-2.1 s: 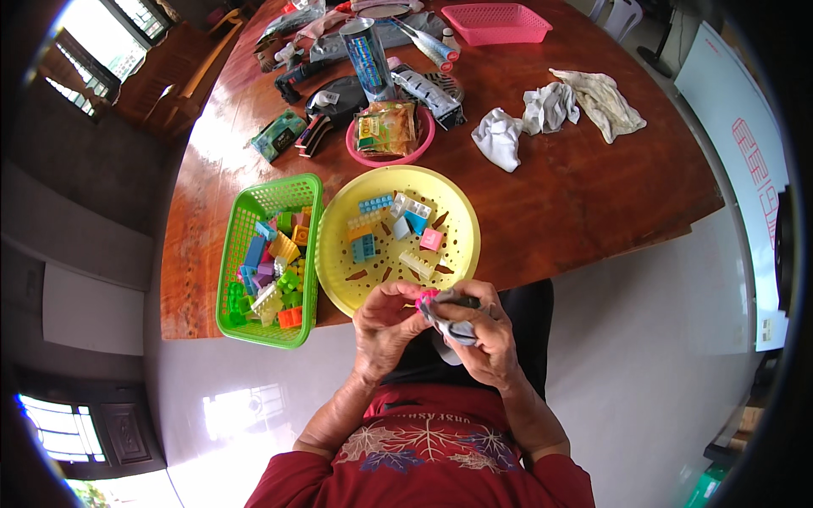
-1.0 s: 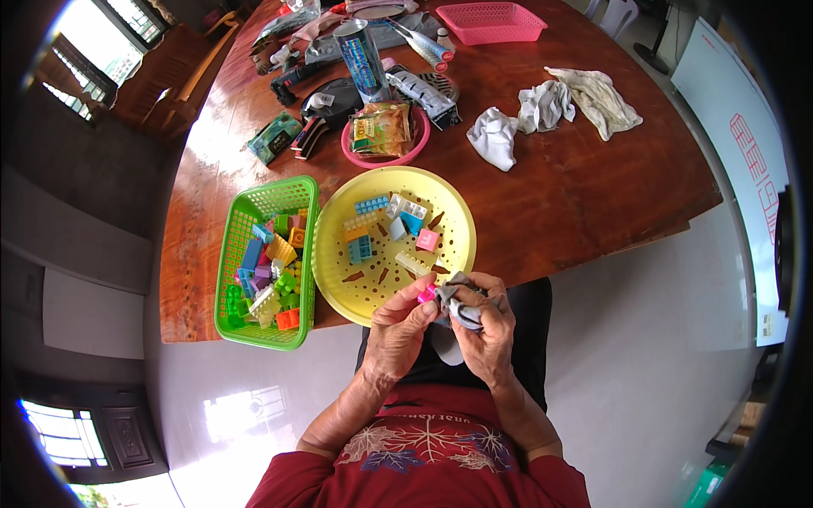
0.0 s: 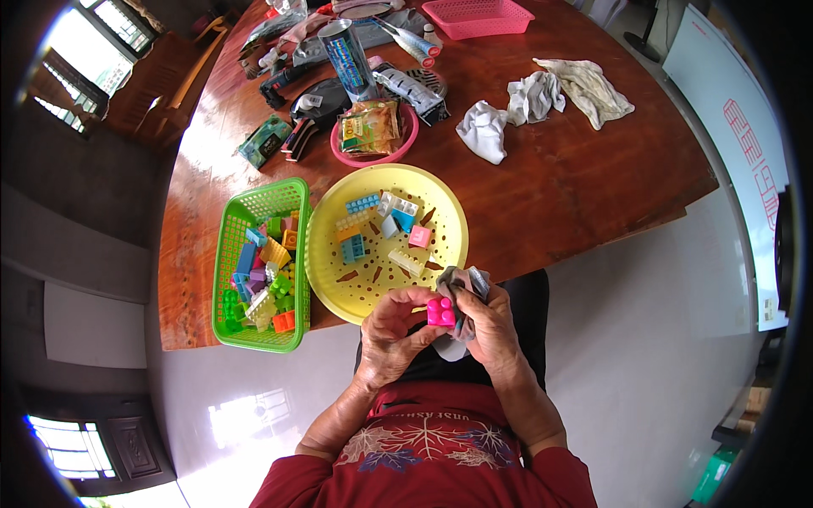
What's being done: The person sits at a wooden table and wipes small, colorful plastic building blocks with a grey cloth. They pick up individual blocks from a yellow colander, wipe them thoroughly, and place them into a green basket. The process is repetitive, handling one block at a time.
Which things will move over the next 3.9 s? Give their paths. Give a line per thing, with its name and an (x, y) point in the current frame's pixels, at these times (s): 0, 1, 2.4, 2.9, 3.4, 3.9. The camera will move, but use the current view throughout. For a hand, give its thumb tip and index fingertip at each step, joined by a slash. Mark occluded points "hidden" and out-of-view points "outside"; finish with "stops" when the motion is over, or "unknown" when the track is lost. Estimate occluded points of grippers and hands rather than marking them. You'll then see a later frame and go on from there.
grey patterned cloth: (462, 295) (461, 339) (489, 281) (461, 304) (474, 299) (463, 295)
left hand: (439, 331)/(427, 295) (445, 353)/(447, 313) (438, 326)/(433, 297) (446, 339)/(426, 294) (443, 338)/(427, 298) (451, 336)/(441, 311)
right hand: (457, 290)/(452, 278) (460, 346)/(452, 326) (482, 278)/(481, 269) (451, 294)/(450, 289) (463, 293)/(464, 283) (446, 292)/(452, 281)

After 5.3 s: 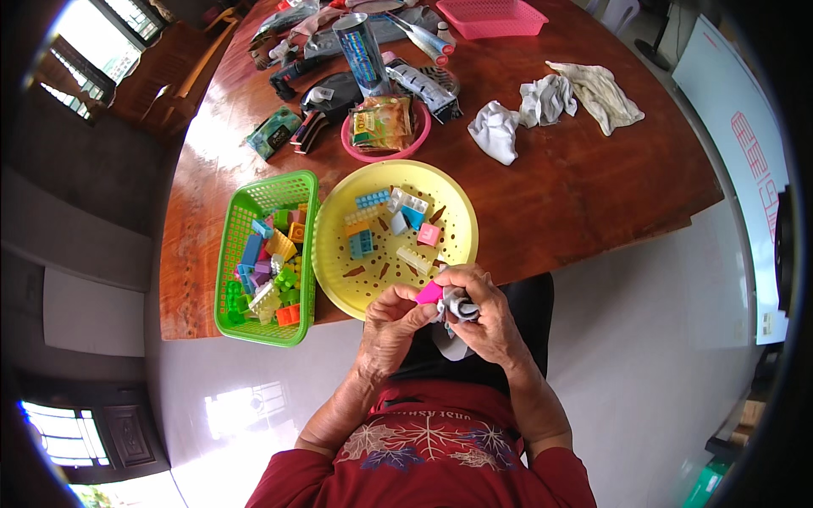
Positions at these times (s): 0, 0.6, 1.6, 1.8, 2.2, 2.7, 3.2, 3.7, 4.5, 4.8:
grey patterned cloth: (457, 306) (468, 302) (470, 308) (453, 332) (482, 323) (494, 320) (498, 292) (467, 268) (459, 284) (474, 270)
hot pink building block: (429, 295) (435, 308) (455, 294) (438, 294) (269, 247) (284, 226) stops
long cream building block: (414, 259) (414, 259) (414, 259) (414, 259) (414, 259) (414, 264) (428, 271) (445, 281) (438, 304) (438, 296)
left hand: (429, 310)/(421, 301) (425, 314)/(427, 299) (458, 320)/(447, 306) (438, 311)/(423, 298) (281, 256)/(266, 244) (407, 269)/(412, 249) (421, 270)/(429, 257) (433, 290)/(447, 277) (427, 292)/(440, 271) (445, 298)/(452, 279)
right hand: (438, 313)/(443, 279) (451, 304)/(446, 281) (482, 290)/(451, 277) (466, 303)/(439, 295) (496, 307)/(468, 292) (509, 309)/(483, 292) (488, 291)/(494, 269) (453, 270)/(456, 257) (459, 280)/(459, 256) (468, 273)/(464, 261)

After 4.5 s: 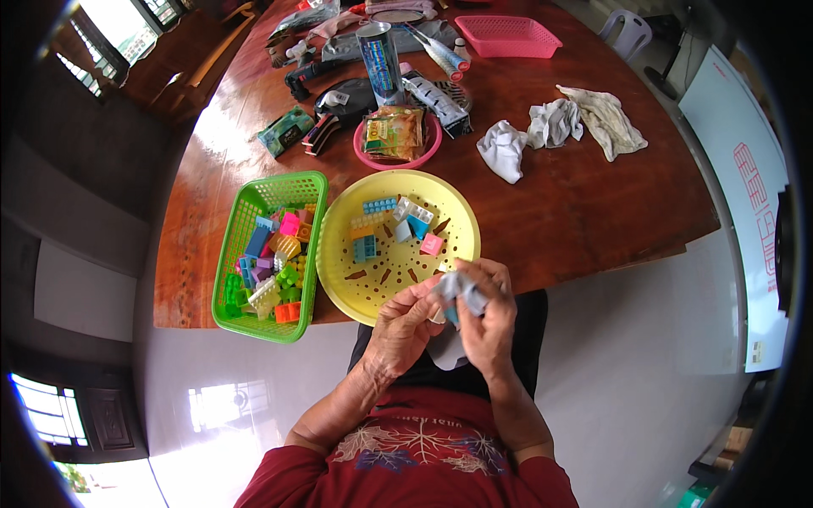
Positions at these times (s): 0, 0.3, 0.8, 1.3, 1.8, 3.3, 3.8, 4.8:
grey patterned cloth: (460, 293) (474, 281) (469, 305) (427, 311) (432, 292) (427, 309) (448, 323) (437, 347)
long cream building block: (438, 311) (438, 304) (431, 276) (432, 277) hidden (425, 274) (431, 279) (442, 290)
left hand: (428, 300)/(442, 280) (444, 306)/(452, 289) (411, 283)/(424, 278) (417, 291)/(433, 273) (423, 289)/(436, 278) (408, 280)/(434, 280) (433, 309)/(440, 289) (431, 295)/(448, 281)
right hand: (460, 290)/(462, 267) (468, 284)/(465, 272) (460, 307)/(466, 289) (434, 322)/(436, 290) (437, 308)/(437, 281) (435, 331)/(428, 299) (450, 335)/(450, 304) (447, 350)/(441, 333)

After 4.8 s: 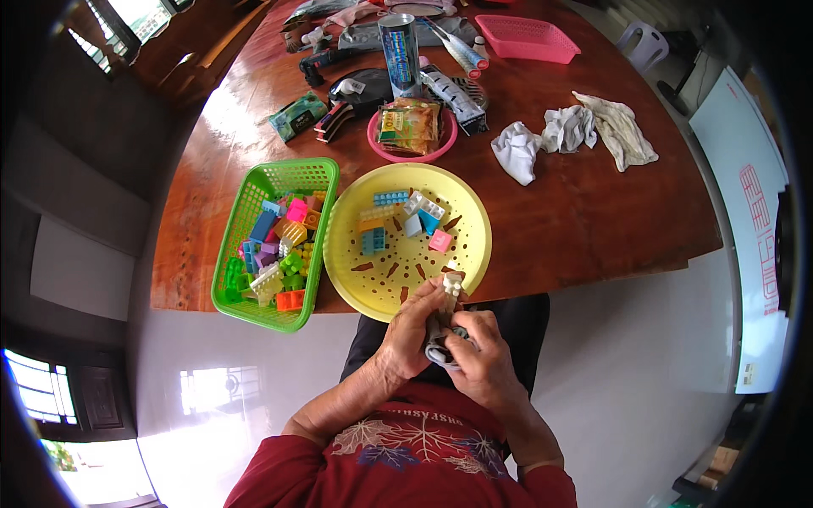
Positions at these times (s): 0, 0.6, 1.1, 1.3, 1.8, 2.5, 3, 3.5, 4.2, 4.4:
grey patterned cloth: (442, 344) (448, 336) (444, 323) (450, 343) (457, 327) (481, 325) (474, 312) (484, 314) (467, 334) (456, 342)
long cream building block: (451, 287) (433, 290) (436, 285) (440, 299) (445, 297) (435, 287) (448, 295) (429, 297) (436, 312) (436, 309)
left hand: (439, 291)/(457, 279) (422, 283)/(436, 268) (426, 279)/(435, 273) (431, 282)/(436, 277) (423, 277)/(436, 276) (416, 274)/(428, 274) (455, 310)/(462, 280) (419, 295)/(423, 274) (426, 313)/(438, 292) (424, 313)/(434, 291)
right hand: (452, 348)/(448, 331) (446, 341)/(446, 325) (439, 337)/(435, 309) (449, 356)/(442, 337) (452, 323)/(455, 311) (478, 307)/(484, 293) (465, 299)/(460, 299) (473, 307)/(481, 292) (440, 341)/(450, 317) (442, 335)/(450, 321)

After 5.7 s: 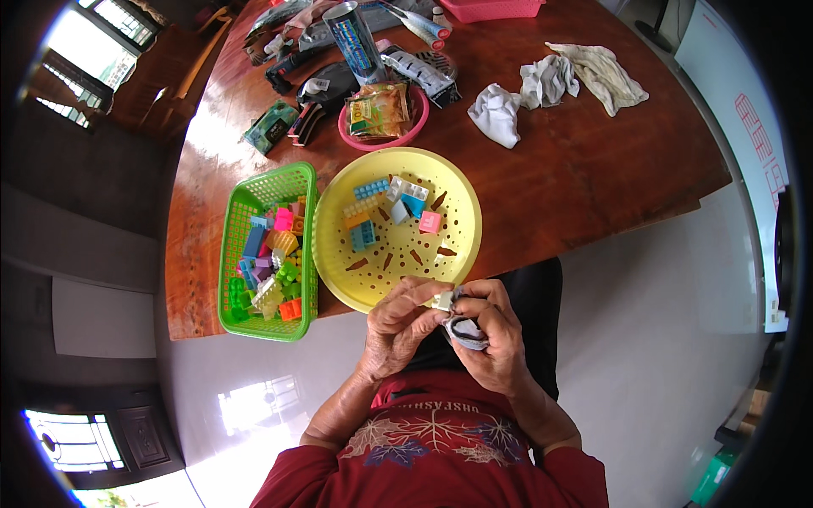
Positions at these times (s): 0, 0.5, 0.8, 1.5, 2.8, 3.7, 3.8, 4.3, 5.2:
grey patterned cloth: (464, 325) (426, 295) (452, 314) (480, 304) (482, 312) (510, 290) (508, 269) (442, 256) (425, 291)
long cream building block: (441, 301) (428, 294) (420, 290) (421, 282) (258, 253) stops
small grey-blue building block: (399, 212) (399, 212) (399, 212) (399, 212) (399, 212) (416, 226) (423, 245) hidden hidden
left hand: (446, 315)/(446, 289) (417, 297)/(425, 276) (411, 291)/(416, 272) (434, 300)/(424, 273) (272, 245)/(249, 232) (414, 232)/(409, 216) (417, 250)/(419, 229) (435, 289)/(424, 249) (414, 268)/(422, 255)
right hand: (449, 329)/(455, 306) (435, 313)/(436, 269) (452, 327)/(451, 295) (465, 327)/(472, 289) (479, 317)/(477, 298) (507, 297)/(517, 257) (505, 277)/(510, 239) (435, 266)/(440, 245) (424, 303)/(421, 277)

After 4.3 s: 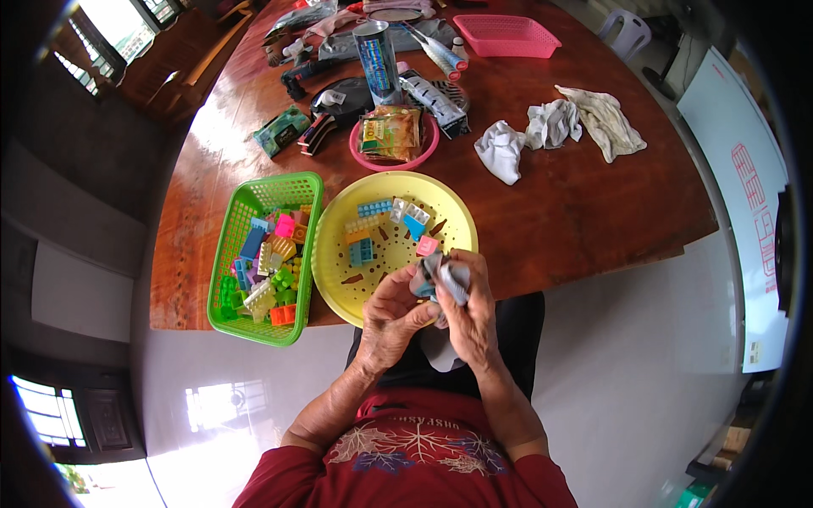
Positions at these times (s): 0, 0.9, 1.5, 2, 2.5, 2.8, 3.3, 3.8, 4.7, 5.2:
grey patterned cloth: (442, 279) (423, 310) (462, 295) (477, 281) (466, 276) (491, 273) (493, 275) (473, 281) (494, 311) (502, 312)
small grey-blue building block: hidden hidden hidden hidden hidden (449, 297) (453, 317) (455, 323) (263, 272) (273, 266)
left hand: (432, 310)/(425, 271) (413, 287)/(422, 276) (436, 308)/(444, 286) (438, 304)/(449, 284) (444, 315)/(453, 300) (432, 298)/(447, 281) (463, 333)/(450, 284) (461, 347)/(431, 289) (275, 268)/(263, 256) (435, 250)/(425, 234)
right hand: (435, 288)/(442, 269) (420, 321)/(422, 297) (455, 298)/(459, 286) (459, 286)/(470, 276) (458, 281)/(464, 273) (497, 272)/(492, 262) (492, 272)/(488, 259) (472, 288)/(468, 277) (495, 311)/(492, 292) (501, 317)/(501, 300)

